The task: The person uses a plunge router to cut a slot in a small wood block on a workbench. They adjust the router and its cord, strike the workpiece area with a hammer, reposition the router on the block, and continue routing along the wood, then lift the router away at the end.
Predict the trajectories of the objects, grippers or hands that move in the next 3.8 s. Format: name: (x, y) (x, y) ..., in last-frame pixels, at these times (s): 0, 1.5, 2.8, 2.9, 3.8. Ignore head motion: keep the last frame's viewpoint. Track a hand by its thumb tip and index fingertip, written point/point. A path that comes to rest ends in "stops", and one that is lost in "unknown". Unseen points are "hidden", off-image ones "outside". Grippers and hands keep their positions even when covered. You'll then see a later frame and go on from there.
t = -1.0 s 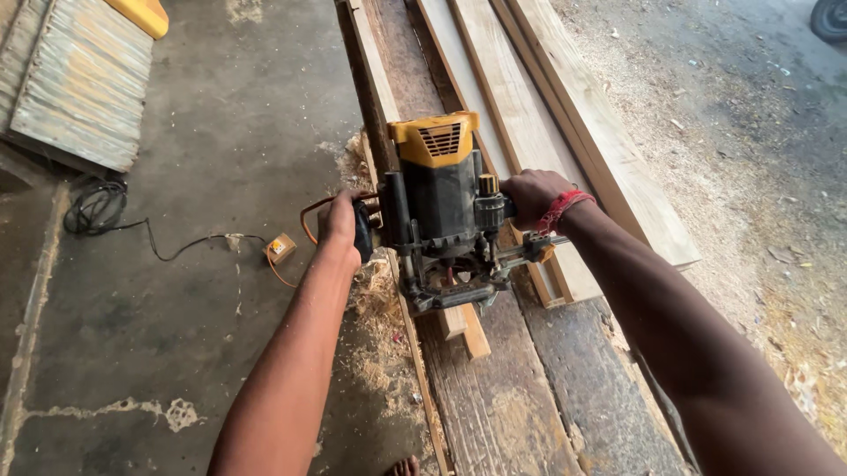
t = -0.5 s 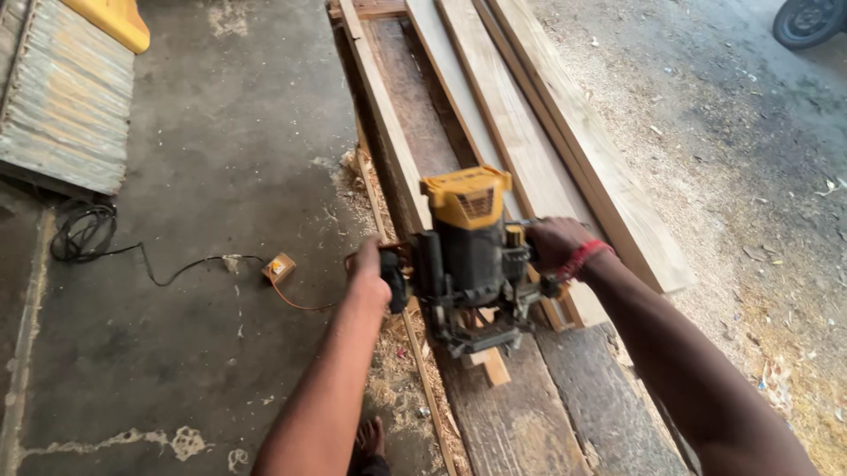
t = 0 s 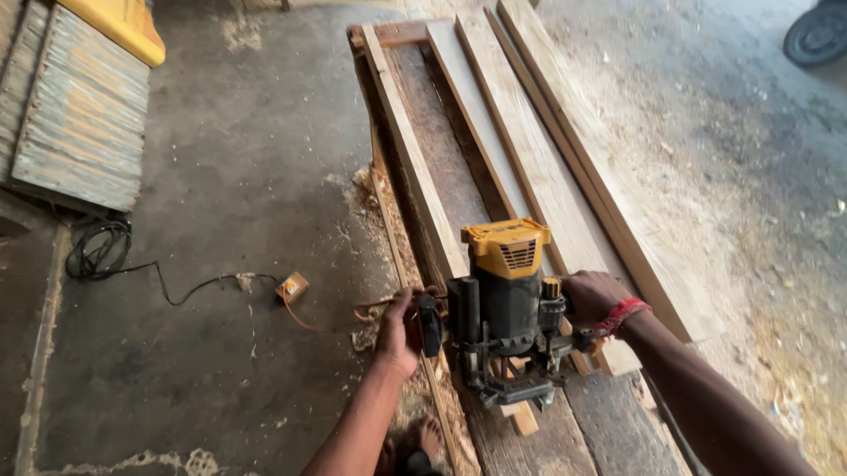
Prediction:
yellow and black plunge router: (508, 307) (506, 316) (471, 177) (456, 157) (424, 117)
orange power cord: (371, 305) (372, 315) (339, 195) (334, 173) (313, 131)
left hand: (414, 288)/(427, 291) (442, 314)/(443, 305) (403, 169)/(402, 175) (396, 144)/(390, 151) (367, 112)/(361, 126)
right hand: (572, 309)/(567, 300) (574, 316)/(565, 304) (537, 185)/(532, 178) (519, 161)/(511, 155) (472, 129)/(469, 117)

